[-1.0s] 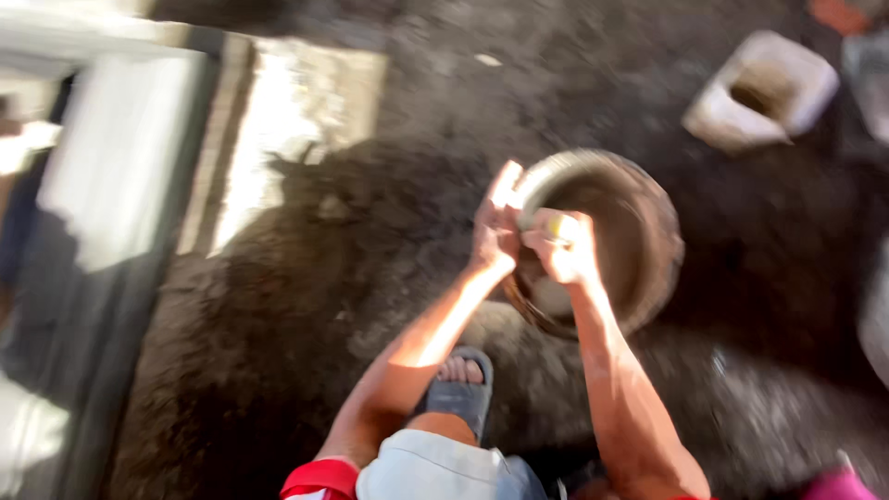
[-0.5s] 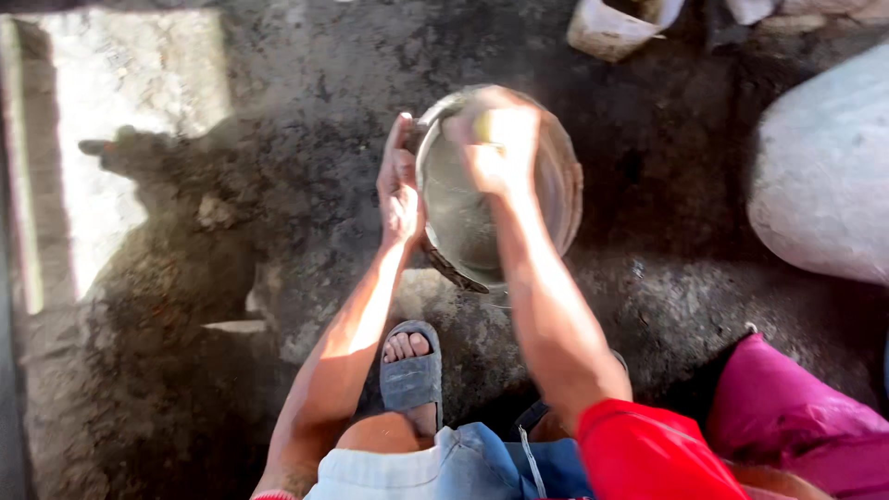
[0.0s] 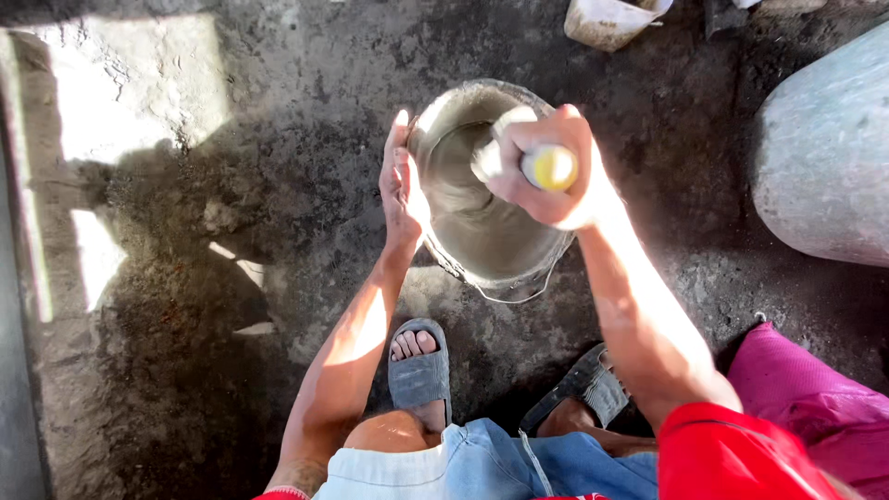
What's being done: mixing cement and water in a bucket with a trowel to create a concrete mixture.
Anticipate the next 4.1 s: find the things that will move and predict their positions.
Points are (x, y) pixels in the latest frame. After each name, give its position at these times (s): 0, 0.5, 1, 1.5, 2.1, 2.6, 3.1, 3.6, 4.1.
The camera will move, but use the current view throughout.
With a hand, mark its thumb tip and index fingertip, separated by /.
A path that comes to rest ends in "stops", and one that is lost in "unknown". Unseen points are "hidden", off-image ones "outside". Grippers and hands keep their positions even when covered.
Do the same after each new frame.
trowel with yellow-tipped grey handle: (514, 164) (513, 138) (478, 213) (461, 165) (456, 144) (526, 163) (489, 212) (470, 205) (444, 132)
left hand: (400, 151)/(399, 111) (398, 154)/(389, 122) (410, 169)/(397, 124) (402, 160)/(386, 118) (402, 158)/(390, 119) (410, 160)/(401, 118) (411, 157)/(390, 125) (412, 177)/(401, 123) (396, 156)/(396, 114)
right hand: (484, 179)/(515, 187) (501, 139)/(517, 159) (468, 205)/(479, 211) (442, 156)/(458, 175) (448, 143)/(454, 154) (511, 161)/(527, 186) (467, 228)/(496, 234) (447, 216)/(471, 224) (435, 144)/(448, 151)

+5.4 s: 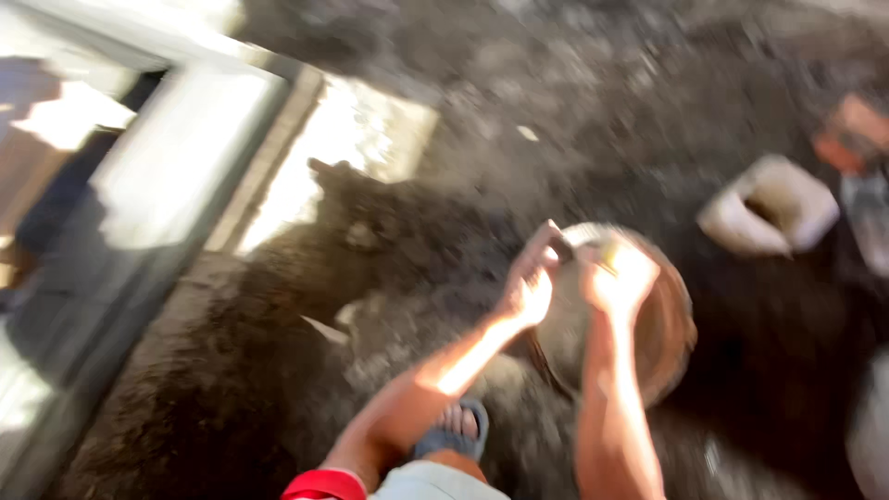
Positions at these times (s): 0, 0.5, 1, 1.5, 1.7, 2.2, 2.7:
trowel with yellow-tipped grey handle: (600, 253) (672, 304) (659, 270) (660, 316) (681, 302) (704, 297) (733, 315)
left hand: (553, 256)/(553, 226) (557, 246)/(566, 220) (538, 254)/(548, 221) (545, 249)/(557, 218) (566, 244)/(566, 214) (589, 270)/(552, 227) (593, 278)/(558, 297)
right hand: (587, 244)/(603, 259) (646, 318)/(657, 331) (640, 272)/(664, 283) (662, 313)/(676, 333) (638, 294)/(654, 314) (678, 282)/(695, 302) (649, 289)/(629, 283)

